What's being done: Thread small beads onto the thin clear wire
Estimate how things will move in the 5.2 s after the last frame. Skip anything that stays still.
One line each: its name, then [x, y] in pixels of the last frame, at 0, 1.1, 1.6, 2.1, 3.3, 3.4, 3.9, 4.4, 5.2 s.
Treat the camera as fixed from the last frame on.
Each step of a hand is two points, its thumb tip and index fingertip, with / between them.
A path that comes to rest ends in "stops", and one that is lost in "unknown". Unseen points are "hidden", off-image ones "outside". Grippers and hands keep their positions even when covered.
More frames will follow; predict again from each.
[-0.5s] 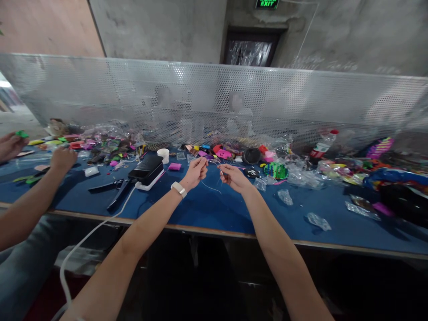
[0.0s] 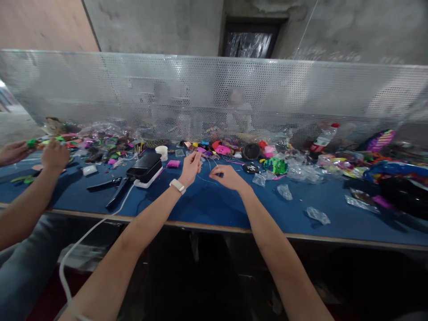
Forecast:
left hand: [202, 150]/[203, 158] [196, 149]/[197, 158] [201, 155]/[201, 161] [204, 151]/[204, 160] [219, 161]/[219, 164] [218, 161]/[219, 164] [211, 159]/[210, 163] [213, 160]/[213, 163] [210, 155]/[207, 160]
right hand: [210, 175]/[210, 178] [212, 178]/[206, 180] [207, 173]/[202, 173] [207, 173]/[205, 173] [222, 154]/[222, 156] [222, 154]/[223, 155] [217, 161]/[215, 157] [218, 164]/[212, 157] [215, 166]/[214, 164]

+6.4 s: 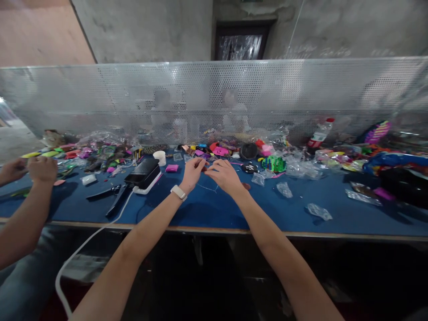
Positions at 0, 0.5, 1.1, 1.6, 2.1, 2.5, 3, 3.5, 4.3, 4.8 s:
thin clear wire with small beads: [209, 180] [209, 181] [210, 179] [213, 175] [212, 174] [210, 172] [212, 174] [210, 175] stops
left hand: [206, 159]/[207, 164] [208, 162]/[208, 167] [208, 161]/[210, 165] [215, 165]/[218, 167] [210, 161]/[212, 164] [210, 161]/[211, 165] [212, 162]/[215, 165] [210, 161]/[212, 163] [205, 158]/[205, 163] [205, 157]/[205, 162]
right hand: [206, 174]/[202, 177] [208, 168]/[207, 170] [213, 161]/[215, 163] [223, 154]/[227, 155] [220, 156]/[219, 161] [218, 164]/[210, 158] [222, 163]/[220, 163] [213, 171]/[213, 170] [215, 167]/[216, 162] [215, 168]/[215, 163]

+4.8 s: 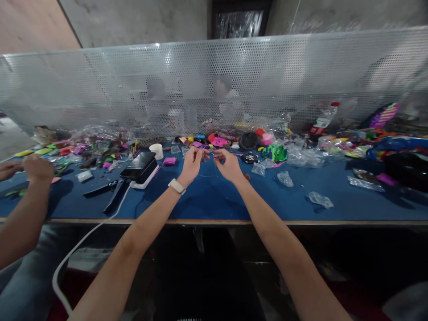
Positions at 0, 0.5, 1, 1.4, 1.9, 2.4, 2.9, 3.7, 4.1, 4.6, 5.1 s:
left hand: [202, 149]/[203, 153] [202, 149]/[200, 155] [203, 149]/[203, 153] [204, 150]/[204, 154] [205, 149]/[205, 155] [209, 151]/[206, 158] [214, 156]/[213, 161] [210, 154]/[210, 158] [209, 155]/[211, 159] [207, 155]/[209, 158] [206, 154]/[208, 157]
right hand: [213, 159]/[213, 154] [210, 168]/[207, 148] [203, 168]/[204, 169] [203, 167]/[204, 168] [202, 169]/[202, 167] [205, 164]/[201, 168] [211, 150]/[214, 152] [210, 153]/[214, 162] [209, 150]/[212, 161] [212, 156]/[209, 155] [211, 160]/[207, 157]

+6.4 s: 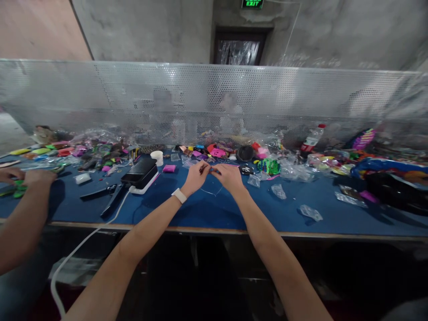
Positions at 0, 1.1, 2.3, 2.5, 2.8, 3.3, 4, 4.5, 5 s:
thin clear wire with small beads: [211, 184] [211, 182] [209, 178] [210, 180] [210, 180] [210, 181] [210, 182] [209, 187] [210, 194]
left hand: [210, 166]/[209, 170] [210, 165]/[210, 169] [209, 165]/[209, 167] [209, 164]/[208, 167] [208, 165]/[207, 168] [208, 166]/[208, 168] [208, 166]/[207, 168] [214, 174]/[209, 177] [214, 175]/[208, 177]
right hand: [209, 171]/[210, 171] [211, 165]/[213, 169] [212, 167]/[212, 165] [211, 166]/[210, 164] [209, 167]/[210, 170] [209, 168]/[212, 170] [213, 173]/[208, 170] [210, 183]/[212, 179] [208, 182]/[212, 183]

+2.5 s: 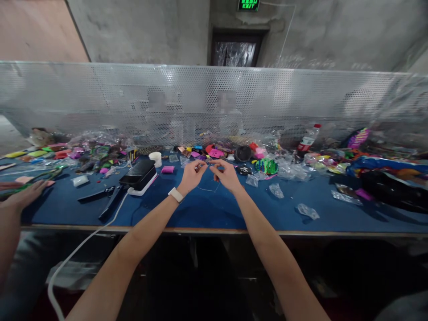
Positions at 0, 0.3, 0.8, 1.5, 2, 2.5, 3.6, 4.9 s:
thin clear wire with small beads: [208, 180] [208, 181] [208, 182] [208, 182] [208, 188] [208, 195] [211, 203] [211, 182]
left hand: [207, 165]/[206, 167] [206, 166]/[205, 168] [206, 167]/[206, 169] [206, 167]/[205, 169] [212, 175]/[207, 178] [212, 176]/[206, 178] [218, 185]/[210, 185] [213, 169]/[208, 173]
right hand: [209, 167]/[208, 165] [207, 167]/[208, 170] [207, 168]/[210, 170] [211, 173]/[206, 171] [208, 184]/[210, 180] [206, 183]/[210, 184] [207, 181]/[210, 181] [210, 167]/[213, 174]

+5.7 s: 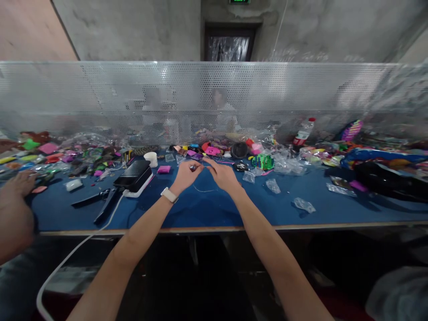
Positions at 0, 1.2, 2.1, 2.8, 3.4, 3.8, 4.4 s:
right hand: [208, 168]/[202, 159] [205, 174]/[203, 166] [206, 175]/[209, 176] [208, 170]/[206, 170] [208, 170]/[206, 171] [206, 170]/[204, 171] [206, 165]/[206, 167]

